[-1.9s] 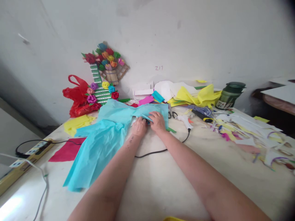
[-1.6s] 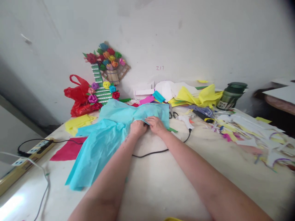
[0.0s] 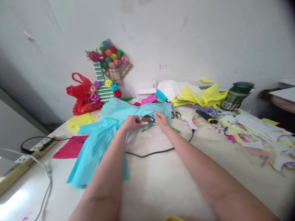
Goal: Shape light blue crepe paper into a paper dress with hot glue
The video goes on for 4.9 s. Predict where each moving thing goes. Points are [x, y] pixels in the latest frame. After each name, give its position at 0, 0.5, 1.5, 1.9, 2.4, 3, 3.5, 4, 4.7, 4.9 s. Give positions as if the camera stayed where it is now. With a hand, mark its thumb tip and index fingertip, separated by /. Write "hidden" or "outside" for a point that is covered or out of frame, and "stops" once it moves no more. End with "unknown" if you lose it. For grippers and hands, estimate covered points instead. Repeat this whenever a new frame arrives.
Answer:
small white paper scrap: [144, 122] [147, 120] [145, 115] [145, 116] hidden hidden hidden hidden hidden hidden
left hand: [143, 125]/[140, 123] [145, 123]/[143, 122] [146, 118]/[145, 121] [148, 118]/[145, 122] [145, 117]/[145, 120] [142, 119]/[143, 120] [143, 119]/[142, 120] unknown
right hand: [155, 113]/[152, 117] [151, 117]/[149, 116] [150, 115]/[152, 118] [151, 108]/[152, 113] [147, 117]/[144, 118] [147, 119]/[144, 119] [147, 117]/[145, 117] [147, 120]/[145, 119] [147, 122]/[145, 120] [147, 124]/[144, 121]

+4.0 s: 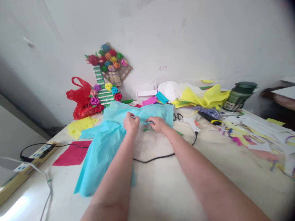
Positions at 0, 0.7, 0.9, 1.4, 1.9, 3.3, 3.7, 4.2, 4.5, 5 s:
right hand: [149, 124]/[147, 122] [149, 125]/[146, 123] [149, 127]/[145, 124] [151, 126]/[145, 123] [150, 127]/[145, 123] [151, 127]/[146, 123] [143, 131]/[140, 127] [149, 123]/[148, 119] [150, 120]/[147, 119] [149, 119]/[148, 119]

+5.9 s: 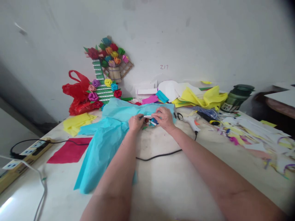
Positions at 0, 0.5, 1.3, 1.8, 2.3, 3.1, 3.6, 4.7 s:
left hand: [144, 117]/[143, 115] [145, 120]/[143, 116] [145, 119]/[145, 120] [145, 118]/[145, 119] [145, 118]/[145, 121] stops
right hand: [152, 115]/[152, 115] [153, 119]/[152, 120] [152, 124]/[153, 127] [152, 126]/[152, 127] [151, 125]/[150, 125] [152, 120]/[153, 115] [153, 125]/[155, 124] [155, 122]/[155, 125]

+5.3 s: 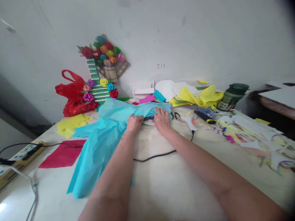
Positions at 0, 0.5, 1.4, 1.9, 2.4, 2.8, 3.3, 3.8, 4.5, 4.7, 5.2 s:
left hand: [143, 119]/[144, 120] [143, 118]/[144, 118] [145, 119]/[143, 117] [145, 119]/[147, 113] [145, 119]/[147, 113] [144, 119]/[149, 115] [146, 121]/[149, 118] [149, 121]/[149, 116] [149, 120]/[149, 115] [148, 120]/[149, 115] [147, 121]/[148, 110]
right hand: [154, 118]/[155, 116] [154, 119]/[153, 116] [152, 117]/[150, 117] [154, 117]/[153, 118] [155, 121]/[154, 118] [156, 117]/[154, 117] [155, 119]/[154, 119] [155, 118]/[154, 118] [155, 116]/[154, 117] [155, 116]/[154, 117] [154, 120]/[153, 122]

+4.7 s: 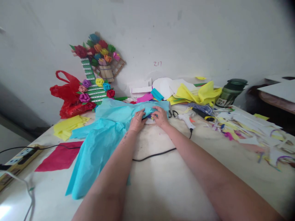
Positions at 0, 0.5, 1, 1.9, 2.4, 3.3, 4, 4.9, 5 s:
left hand: [146, 119]/[146, 114] [145, 120]/[145, 109] [145, 120]/[147, 113] [141, 121]/[144, 112] [140, 122]/[145, 114] [137, 122]/[140, 119] [137, 121]/[141, 119] [135, 122]/[137, 118] [135, 121]/[137, 118]
right hand: [152, 115]/[152, 116] [152, 119]/[150, 121] [151, 118]/[149, 112] [151, 122]/[150, 121] [151, 125]/[150, 126] [152, 126]/[149, 126] [151, 128]/[149, 127] [142, 124]/[139, 116] [142, 126]/[139, 116]

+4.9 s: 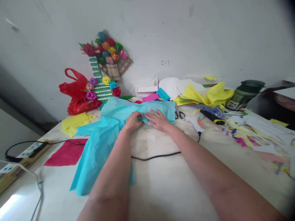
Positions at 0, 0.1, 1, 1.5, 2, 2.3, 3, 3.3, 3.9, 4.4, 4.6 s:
left hand: [140, 122]/[143, 117] [140, 121]/[142, 117] [142, 119]/[143, 117] [142, 122]/[142, 118] [145, 123]/[143, 118] [145, 122]/[143, 119] [142, 120]/[143, 119] [139, 114]/[140, 112] [146, 116]/[143, 112] [144, 110]/[144, 108] [145, 115]/[144, 109]
right hand: [148, 124]/[144, 116] [147, 126]/[144, 116] [149, 122]/[144, 118] [149, 121]/[145, 119] [149, 121]/[145, 118] [149, 121]/[144, 118] [149, 123]/[144, 121] [150, 126]/[144, 123] [151, 125]/[146, 124] stops

